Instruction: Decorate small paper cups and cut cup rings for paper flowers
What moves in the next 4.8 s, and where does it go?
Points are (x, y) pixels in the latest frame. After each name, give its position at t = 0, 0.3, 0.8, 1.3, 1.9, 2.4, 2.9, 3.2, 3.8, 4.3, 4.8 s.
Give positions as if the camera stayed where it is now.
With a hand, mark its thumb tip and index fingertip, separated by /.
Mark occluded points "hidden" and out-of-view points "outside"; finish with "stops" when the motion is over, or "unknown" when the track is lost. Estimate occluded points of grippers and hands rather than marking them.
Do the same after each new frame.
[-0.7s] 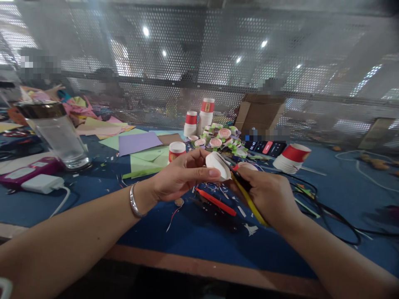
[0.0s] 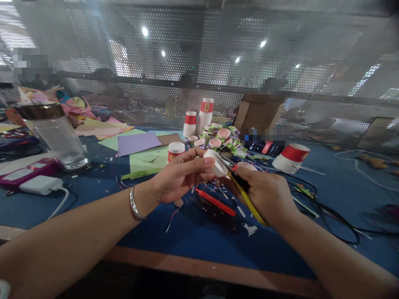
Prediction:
white round paper cup base: (216, 163) (216, 163) (216, 165) (216, 166) (217, 170) (216, 171) (216, 165) (215, 160) (215, 164) stops
left hand: (214, 160)/(208, 159) (214, 161)/(212, 159) (214, 161)/(213, 160) (212, 161)/(216, 161) (212, 164)/(221, 167) (210, 162)/(222, 171) (217, 169)/(213, 159) (218, 163)/(210, 153) (216, 164)/(211, 158) (218, 163)/(215, 157) (214, 162)/(213, 161)
right hand: (228, 175)/(235, 183) (229, 175)/(239, 186) (227, 175)/(236, 183) (229, 175)/(235, 183) (229, 176)/(237, 185) (229, 179)/(237, 188) (226, 176)/(238, 188) (227, 172)/(238, 184) (229, 169)/(235, 182) (236, 167)/(237, 179) (229, 174)/(237, 185)

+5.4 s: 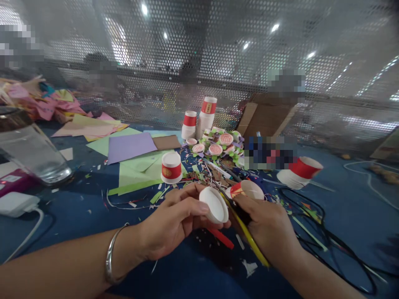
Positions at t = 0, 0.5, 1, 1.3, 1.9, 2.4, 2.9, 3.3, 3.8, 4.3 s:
scissors with yellow and red handles: (242, 221) (245, 222) (245, 223) (246, 224) (245, 223) (248, 209) (255, 208) (253, 206) (252, 204) (259, 205)
white round paper cup base: (213, 205) (210, 200) (215, 208) (215, 209) (216, 204) (200, 186) (206, 203) stops
left hand: (211, 210)/(217, 204) (207, 204)/(216, 195) (213, 216)/(217, 202) (213, 217)/(217, 205) (212, 215)/(217, 208) (206, 202)/(203, 177) (194, 194)/(197, 185) (180, 204)/(183, 201) (174, 203)/(177, 201) (175, 176)/(168, 148)
right hand: (232, 206)/(236, 214) (230, 209)/(235, 214) (230, 210)/(232, 212) (232, 210)/(237, 218) (230, 209)/(237, 217) (225, 201)/(237, 206) (228, 200)/(247, 209) (227, 200)/(241, 205) (230, 197)/(241, 202) (235, 197)/(254, 212)

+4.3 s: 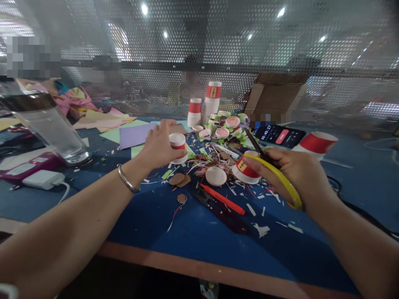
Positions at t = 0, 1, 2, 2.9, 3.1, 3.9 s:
scissors with yellow and red handles: (268, 164) (262, 166) (258, 167) (246, 185) stops
red and white paper cup: (178, 148) (225, 144) (214, 134) (217, 134) stops
left hand: (184, 151)/(176, 125) (213, 153)/(209, 143) (205, 142)/(200, 135) (215, 152)/(198, 135) (215, 153)/(198, 131) (207, 156)/(209, 134)
right hand: (243, 158)/(263, 174) (234, 162)/(248, 174) (263, 165)/(234, 170) (220, 184)/(228, 191) (223, 182)/(232, 194) (230, 178)/(235, 201)

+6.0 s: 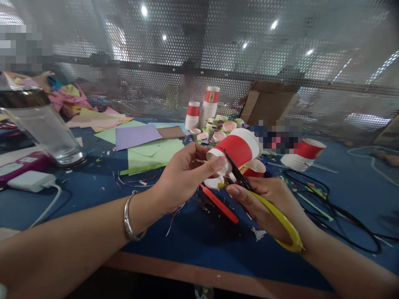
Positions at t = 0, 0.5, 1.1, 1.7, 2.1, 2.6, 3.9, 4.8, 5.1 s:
left hand: (229, 159)/(216, 158) (230, 165)/(213, 155) (226, 169)/(214, 159) (221, 173)/(217, 157) (225, 158)/(208, 150) (229, 165)/(214, 162) (227, 152)/(211, 151) (226, 165)/(213, 157) (227, 165)/(215, 158)
right hand: (222, 188)/(246, 207) (221, 184)/(249, 208) (219, 186)/(246, 211) (217, 188)/(239, 210) (220, 183)/(241, 207) (218, 186)/(239, 207) (221, 181)/(237, 204) (218, 186)/(237, 209) (217, 188)/(242, 212)

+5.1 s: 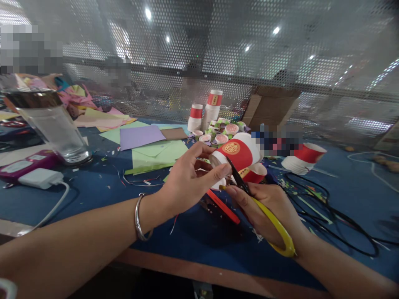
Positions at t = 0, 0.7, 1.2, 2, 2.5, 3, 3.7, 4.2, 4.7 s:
left hand: (231, 166)/(220, 160) (230, 172)/(222, 153) (230, 173)/(223, 159) (227, 155)/(216, 158) (231, 164)/(218, 158) (229, 165)/(217, 156) (234, 166)/(212, 146) (232, 164)/(216, 159) (231, 171)/(219, 160)

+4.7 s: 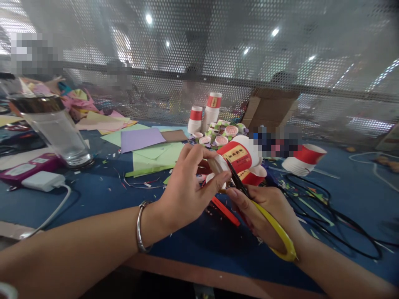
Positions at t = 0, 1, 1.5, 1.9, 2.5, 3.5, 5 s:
scissors with yellow and red handles: (249, 198) (250, 196) (249, 195) (248, 195) (245, 203) (242, 218) (236, 206)
red and white paper cup: (237, 156) (237, 156) (237, 157) (235, 182) (235, 182) (235, 182) (214, 156)
white round paper cup base: hidden hidden hidden (220, 165) (207, 155) (166, 199) (166, 199)
left hand: (229, 174)/(218, 162) (228, 174)/(223, 161) (229, 174)/(222, 159) (230, 175)/(219, 161) (198, 150)/(208, 143) (199, 156)/(201, 154) (198, 153)/(202, 155)
right hand: (222, 188)/(243, 216) (225, 183)/(234, 209) (225, 179)/(239, 209) (223, 183)/(240, 211) (221, 197)/(240, 204) (224, 211)/(236, 210) (235, 207)/(228, 197)

